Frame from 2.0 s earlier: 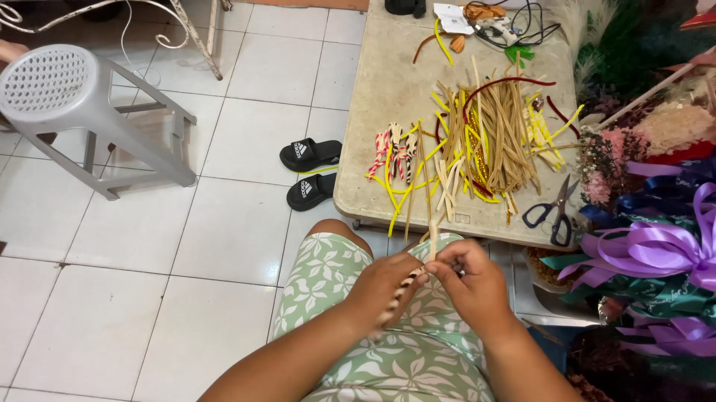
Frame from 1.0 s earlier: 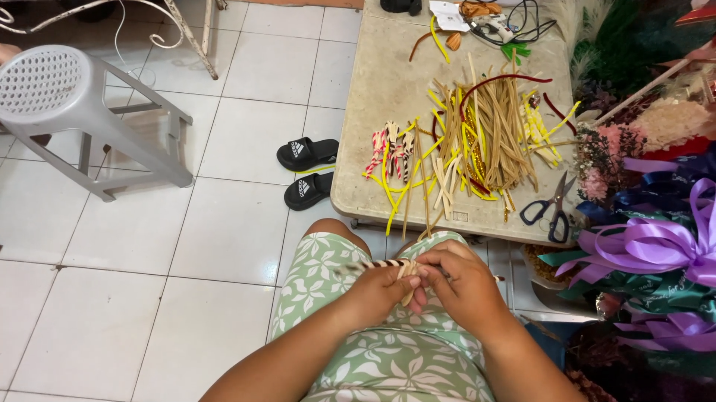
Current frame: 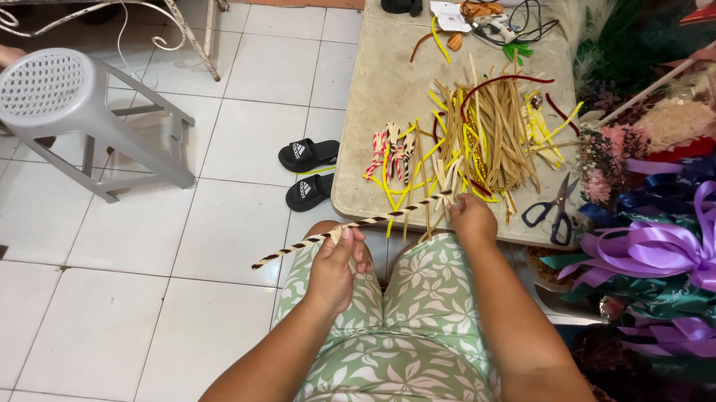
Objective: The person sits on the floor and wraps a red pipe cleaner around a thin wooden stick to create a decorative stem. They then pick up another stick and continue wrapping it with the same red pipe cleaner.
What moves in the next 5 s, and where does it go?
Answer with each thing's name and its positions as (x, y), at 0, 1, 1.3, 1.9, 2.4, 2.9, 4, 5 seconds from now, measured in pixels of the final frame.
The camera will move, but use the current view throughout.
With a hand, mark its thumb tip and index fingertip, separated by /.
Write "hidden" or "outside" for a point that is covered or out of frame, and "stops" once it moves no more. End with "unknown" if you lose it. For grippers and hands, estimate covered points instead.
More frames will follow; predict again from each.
brown and cream striped pipe cleaner with cream strands: (342, 230) (346, 228) (379, 245) (397, 262) (403, 265) (403, 265) (400, 267) (408, 275)
short cream pipe cleaner: (452, 190) (490, 200) (457, 271) (418, 252) (424, 249) (427, 247) (416, 252) (424, 258)
left hand: (347, 229)/(364, 238) (350, 225)/(369, 230) (386, 243)/(405, 254) (413, 269)/(424, 275) (420, 274)/(428, 282) (417, 270)/(425, 276) (417, 275)/(426, 277) (416, 284)/(411, 294)
right hand: (450, 207)/(458, 199) (513, 213)/(512, 208) (502, 260)/(490, 258) (425, 251)/(415, 228) (416, 255)/(414, 250) (422, 257)/(414, 247) (430, 271)/(405, 257) (406, 305)/(411, 263)

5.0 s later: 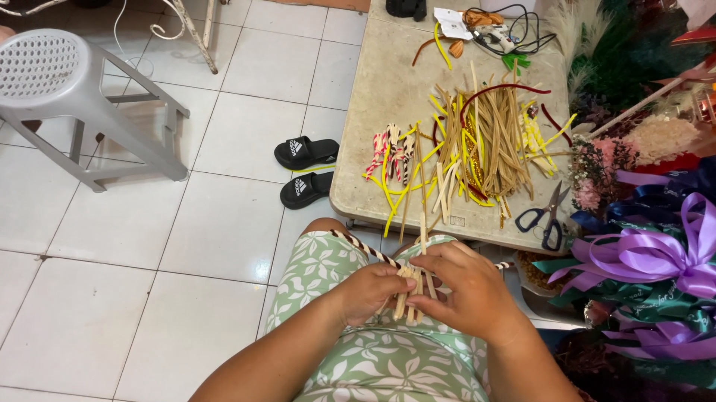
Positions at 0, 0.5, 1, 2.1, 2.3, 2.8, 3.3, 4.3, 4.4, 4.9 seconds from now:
short cream pipe cleaner: (424, 257) (424, 257) (425, 258) (423, 257) (418, 256) (419, 271) (417, 283) (423, 271) (422, 271) (412, 261)
left hand: (414, 283)/(409, 293) (416, 284)/(419, 306) (419, 275)/(431, 289) (421, 279)/(433, 301) (421, 277)/(432, 299) (423, 279)/(422, 300) (414, 273)/(412, 302) (421, 283)/(428, 308) (425, 284)/(427, 310) (417, 285)/(423, 283)
right hand: (406, 302)/(412, 261) (417, 291)/(411, 262) (433, 273)/(412, 259) (423, 269)/(427, 264) (424, 269)/(425, 261) (428, 276)/(424, 267) (426, 279)/(417, 261) (431, 277)/(438, 278) (435, 280)/(430, 273) (429, 273)/(419, 262)

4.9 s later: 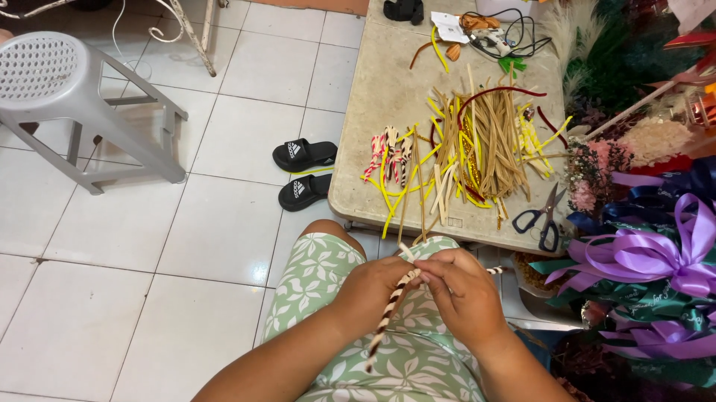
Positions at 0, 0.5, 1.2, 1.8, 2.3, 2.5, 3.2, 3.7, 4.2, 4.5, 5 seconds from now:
brown and cream striped pipe cleaner with cream strands: (412, 275) (405, 271) (411, 275) (412, 263) (412, 266) (411, 263) (405, 257) (400, 251) stops
left hand: (416, 285)/(421, 283) (418, 286)/(422, 307) (428, 294)/(429, 288) (412, 268)/(417, 285) (420, 272)/(421, 298) (417, 272)/(412, 288) (409, 257)/(408, 252) (407, 253)/(417, 252) (409, 255)/(424, 256) (405, 249)/(422, 260) (413, 251)/(424, 252)
right hand: (427, 273)/(417, 261) (423, 268)/(417, 264) (416, 272)/(413, 269) (430, 267)/(426, 260) (428, 264)/(424, 271) (429, 265)/(424, 259) (420, 264)/(425, 260) (412, 266)/(412, 265) (404, 271)/(392, 282) (396, 274)/(390, 290) (399, 273)/(390, 282)

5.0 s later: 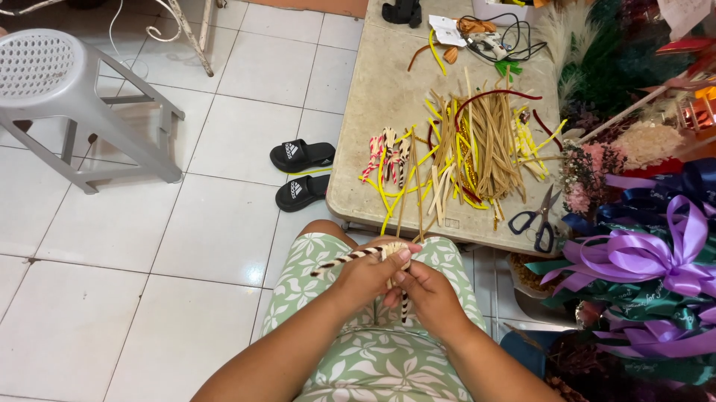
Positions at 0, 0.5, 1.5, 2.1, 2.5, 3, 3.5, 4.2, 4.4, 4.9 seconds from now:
brown and cream striped pipe cleaner with cream strands: (394, 251) (408, 250) (405, 256) (406, 256) (404, 257) (401, 260) (401, 253) (398, 249) (408, 249) (404, 250)
left hand: (410, 251)/(421, 252) (398, 257)/(401, 270) (386, 257)/(390, 252) (397, 256)/(393, 257) (392, 248)/(398, 234) (397, 244)/(393, 254) (407, 252)/(429, 247) (400, 239)/(416, 243) (419, 261)/(439, 251) (393, 244)/(398, 213)
right hand: (396, 273)/(387, 282) (409, 265)/(397, 266) (410, 268)/(399, 274) (404, 270)/(394, 277) (408, 269)/(398, 279) (410, 268)/(402, 270) (414, 266)/(412, 285) (412, 270)/(402, 284) (419, 267)/(415, 289) (416, 260)/(411, 278)

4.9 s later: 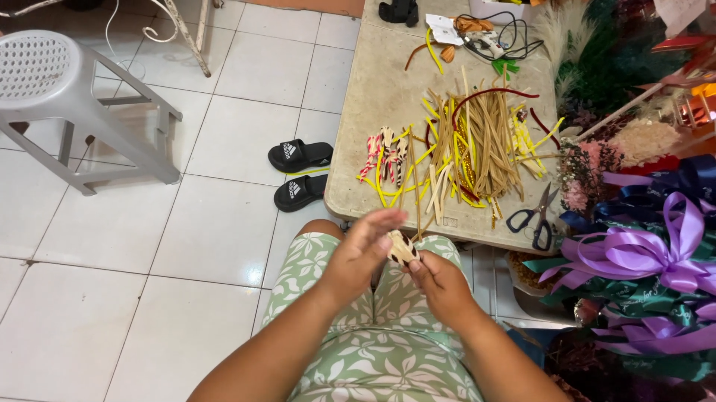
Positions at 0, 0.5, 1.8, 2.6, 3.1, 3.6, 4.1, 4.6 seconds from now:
brown and cream striped pipe cleaner with cream strands: (402, 249) (401, 273) (405, 275) (408, 269) (408, 271) (406, 293) (403, 283) (407, 278)
left hand: (390, 242)/(395, 211) (393, 274)/(389, 274) (407, 281)/(407, 287) (413, 272)/(410, 290) (415, 276)/(413, 291) (411, 294)/(406, 311) (408, 291)/(401, 306) (406, 280)/(397, 293)
right hand: (414, 259)/(409, 276) (411, 273)/(411, 280) (432, 264)/(433, 227) (419, 271)/(418, 268) (423, 273)/(426, 273) (416, 285)/(418, 289) (419, 283)/(411, 280) (424, 277)/(410, 269)

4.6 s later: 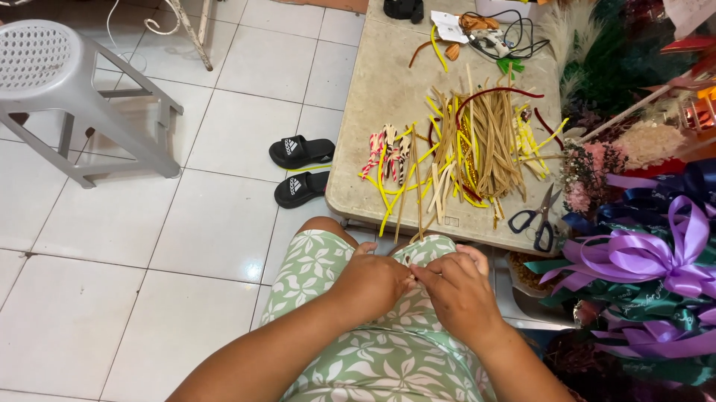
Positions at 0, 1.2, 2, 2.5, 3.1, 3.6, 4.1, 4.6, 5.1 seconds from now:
brown and cream striped pipe cleaner with cream strands: (411, 277) (422, 297) (412, 298) (421, 287) (411, 305) (423, 280) (423, 284) (423, 282) (411, 262)
left hand: (409, 278)/(399, 291) (423, 297)/(416, 314) (424, 293)/(414, 312) (398, 288)/(404, 290) (423, 300)/(416, 318) (420, 284)/(401, 298) (421, 289)/(409, 308) (407, 277)/(408, 279) (413, 284)/(412, 231)
right hand: (428, 276)/(414, 268) (426, 301)/(428, 290) (431, 294)/(429, 284) (425, 288)/(421, 282) (429, 302)/(427, 287) (427, 289)/(432, 266) (431, 281)/(427, 275) (424, 288)/(426, 281) (426, 271)/(425, 268)

